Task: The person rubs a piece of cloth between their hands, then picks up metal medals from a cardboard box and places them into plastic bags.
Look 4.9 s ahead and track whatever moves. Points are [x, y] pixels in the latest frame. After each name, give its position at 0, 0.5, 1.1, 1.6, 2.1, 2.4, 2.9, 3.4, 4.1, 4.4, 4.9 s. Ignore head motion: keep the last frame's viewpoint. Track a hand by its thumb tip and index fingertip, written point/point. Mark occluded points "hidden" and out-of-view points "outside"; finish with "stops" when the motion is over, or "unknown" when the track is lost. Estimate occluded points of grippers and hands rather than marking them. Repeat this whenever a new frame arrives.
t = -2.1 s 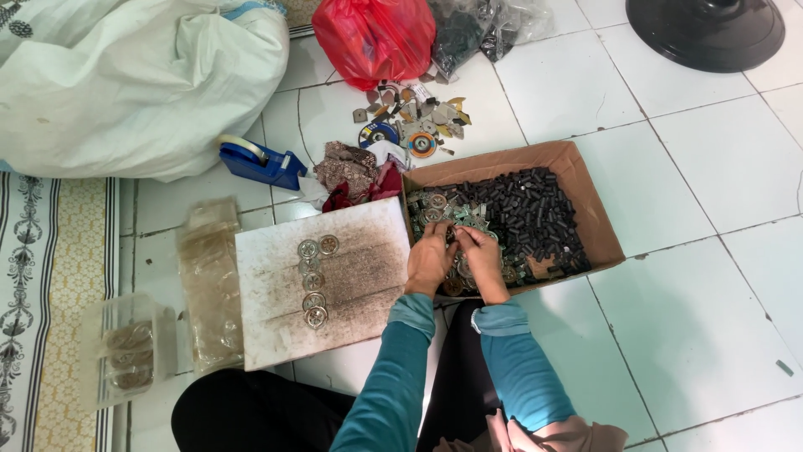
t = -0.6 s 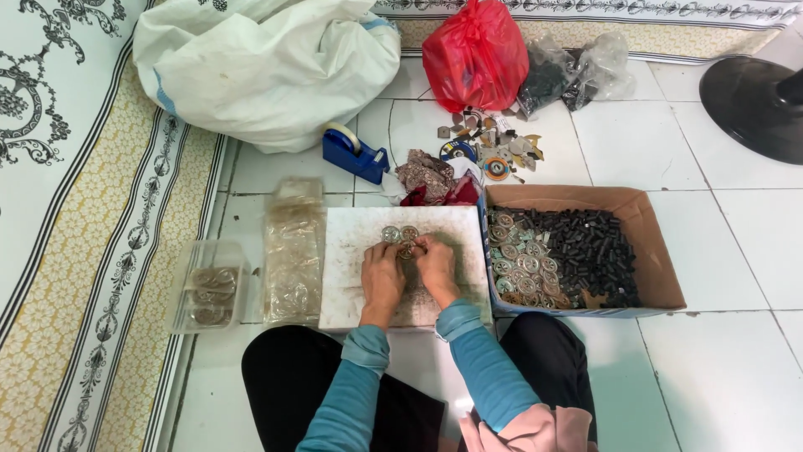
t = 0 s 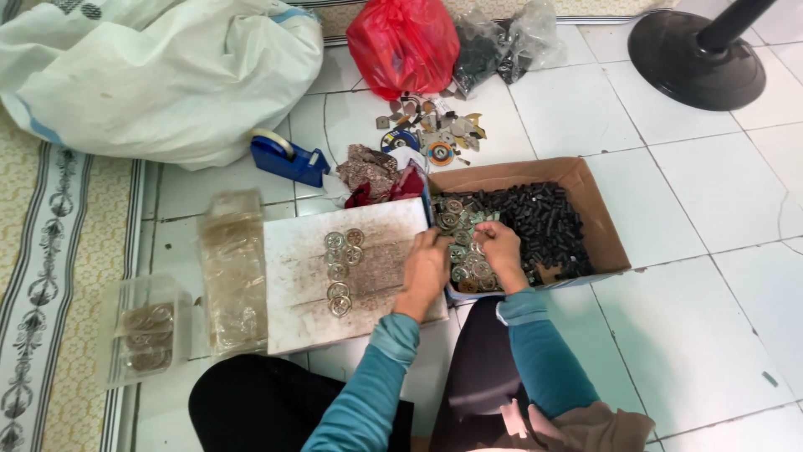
round metal medal: hidden hidden [461, 245] [357, 275] [363, 272] [357, 274] stops
round metal medal: hidden hidden hidden hidden hidden hidden hidden hidden [465, 247] [372, 282] [360, 289]
left hand: [446, 253]/[452, 243] [466, 270]/[466, 265] [459, 252]/[464, 235] [352, 287]/[357, 264] [355, 283]/[360, 260] [428, 268]/[437, 249] [473, 283]/[470, 289] [473, 280]/[467, 281] [442, 277]/[449, 257] [358, 292]/[358, 271] [347, 307]/[350, 293]
right hand: [475, 235]/[477, 228] [486, 265]/[481, 255] [464, 247]/[467, 239] [364, 271]/[366, 261] [368, 266]/[372, 256] [446, 237]/[447, 232] [497, 275]/[494, 266] [500, 271]/[490, 259] [467, 249]/[472, 246] [380, 277]/[382, 269] [363, 288]/[367, 276]

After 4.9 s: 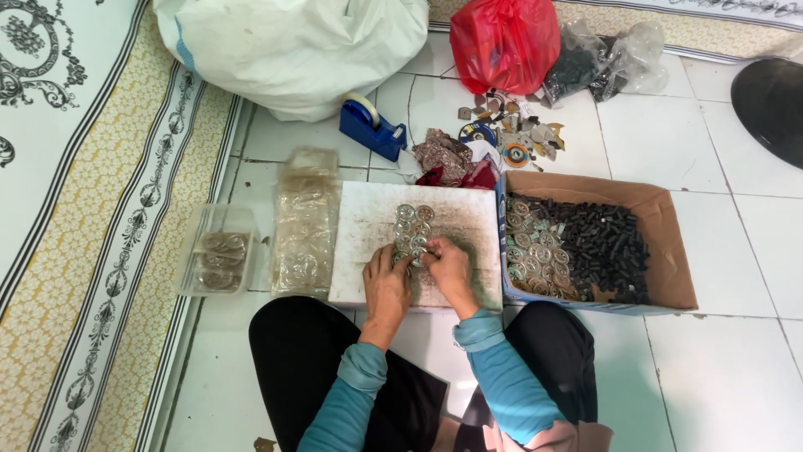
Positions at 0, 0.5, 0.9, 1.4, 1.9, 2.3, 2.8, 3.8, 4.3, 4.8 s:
round metal medal: hidden hidden hidden hidden hidden [532, 252] [521, 243] [426, 273] [420, 278] [420, 278]
left hand: [407, 270]/[412, 258] [479, 253]/[488, 240] [512, 267]/[508, 263] [521, 261]/[509, 259] [516, 268]/[515, 261] [508, 288]/[517, 273] [490, 292]/[502, 277] [377, 278]/[385, 268] [290, 261]/[286, 243] [283, 258]/[284, 242]
right hand: [422, 258]/[427, 249] [499, 230]/[501, 226] [522, 261]/[516, 244] [521, 253]/[511, 245] [522, 248]/[524, 244] [534, 251]/[536, 248] [531, 242]/[531, 239] [431, 271]/[430, 265] [323, 262]/[317, 255] [327, 271]/[323, 276]

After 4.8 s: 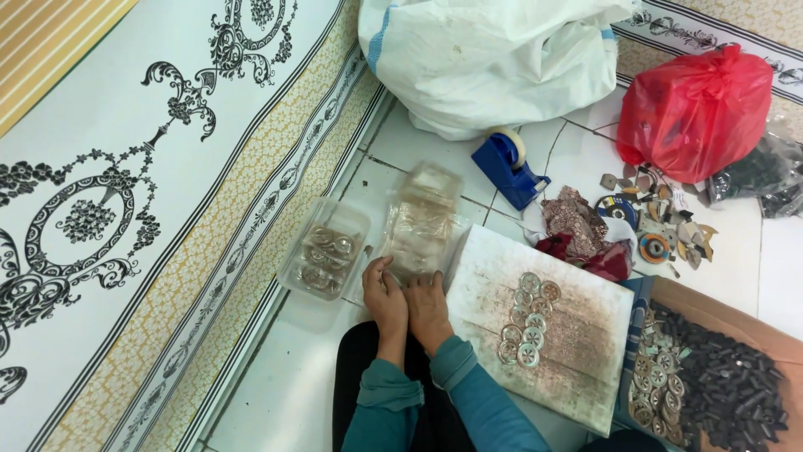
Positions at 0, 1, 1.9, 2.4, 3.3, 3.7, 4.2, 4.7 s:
clear plastic bag: [414, 245] [522, 299] [474, 356] [482, 341] [490, 342] [492, 343] [512, 351] [574, 378]
round metal medal: [528, 355] [528, 355] [528, 355] [528, 355] [523, 350] [515, 355] [533, 402] hidden
round metal medal: [508, 352] [508, 352] [508, 352] [508, 352] [508, 352] [512, 357] [531, 402] hidden
left hand: [385, 273]/[392, 257] [467, 334]/[433, 273] [458, 343]/[451, 370] [479, 406]/[465, 353] [478, 385]/[484, 371] [486, 377]/[493, 368] [515, 371]/[518, 360] [562, 342]/[569, 330]
right hand: [418, 298]/[412, 300] [546, 309]/[531, 297] [477, 392]/[481, 369] [491, 396]/[492, 384] [520, 359]/[524, 337] [507, 359]/[517, 344] [539, 400]/[538, 396] [538, 335]/[549, 308]

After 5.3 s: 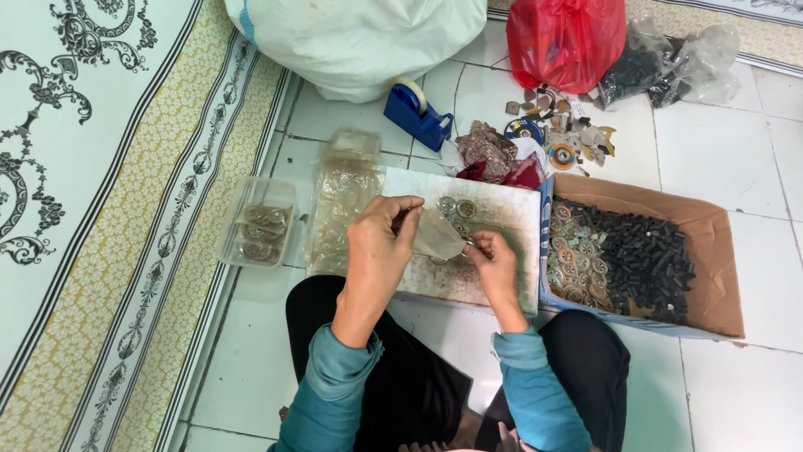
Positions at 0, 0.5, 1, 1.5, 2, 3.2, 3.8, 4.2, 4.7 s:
round metal medal: [437, 258] [437, 258] [437, 258] [437, 258] [437, 258] [441, 256] [445, 241] [465, 241] [449, 209]
round metal medal: [441, 240] [441, 240] [441, 240] [441, 240] [441, 240] [441, 240] [447, 238] [465, 239] [449, 207]
left hand: [414, 211]/[419, 202] [415, 194]/[421, 187] [402, 209]/[405, 203] [400, 211]/[404, 207] [414, 207]/[419, 201] [405, 199]/[412, 192] [405, 197]/[411, 191] [414, 201]/[421, 194] [403, 194]/[409, 189]
right hand: [465, 249]/[473, 237] [460, 216]/[462, 206] [466, 236]/[470, 222] [462, 221]/[473, 203] [465, 222]/[472, 213] [437, 255]/[452, 252] [438, 244]/[452, 233] [459, 239]/[467, 228] [443, 210]/[446, 190]

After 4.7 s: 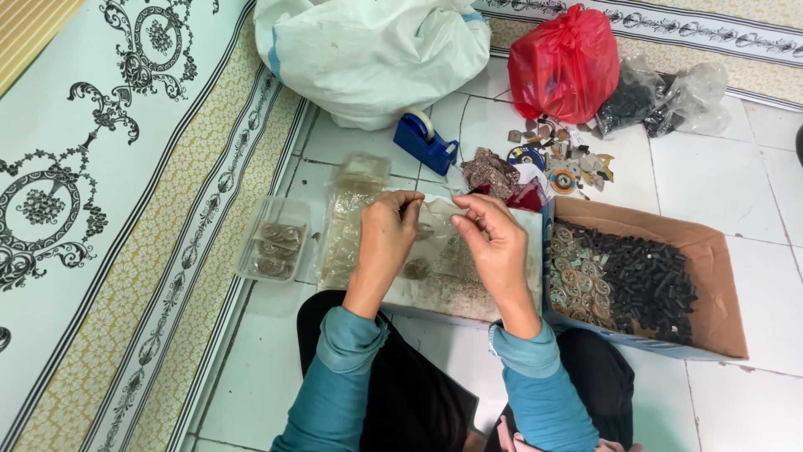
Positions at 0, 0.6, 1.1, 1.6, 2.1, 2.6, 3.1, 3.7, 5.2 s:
clear plastic bag: [432, 239] [435, 236] [439, 227] [443, 229] [431, 229] [420, 227] [465, 230] [477, 221] [485, 220]
left hand: [415, 203]/[420, 199] [416, 211]/[422, 206] [421, 198]/[428, 190] [426, 194]/[432, 186] [414, 194]/[419, 187] [402, 182]/[398, 166] [361, 280]/[366, 268] [357, 294]/[365, 282] [397, 281]/[409, 272]
right hand: [452, 218]/[454, 199] [447, 236]/[465, 233] [453, 225]/[459, 229] [451, 228]/[467, 216] [435, 198]/[452, 174] [427, 211]/[426, 214] [485, 219]/[482, 216] [470, 224]/[473, 222] [492, 235]/[487, 233]

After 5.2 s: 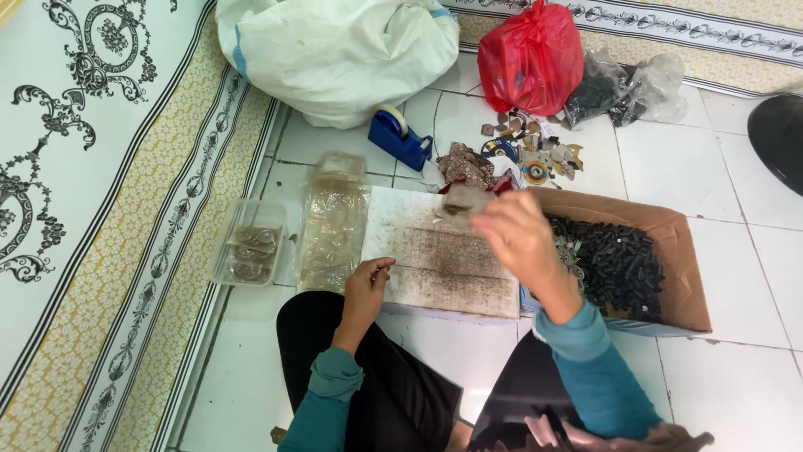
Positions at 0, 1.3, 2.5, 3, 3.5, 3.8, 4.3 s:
clear plastic bag: [467, 207] [463, 278] [458, 273] [458, 273] [458, 281] [461, 273] [461, 263]
left hand: [383, 272]/[394, 263] [442, 265]/[446, 247] [440, 274]/[442, 242] [440, 272]/[443, 244] [438, 287]/[458, 269] [424, 311]/[455, 289] [440, 299]/[447, 296]
right hand: [474, 222]/[469, 220] [469, 261]/[476, 244] [462, 263]/[468, 245] [471, 266]/[467, 247] [473, 275]/[464, 261] [489, 307]/[471, 286] [478, 299]/[471, 299]

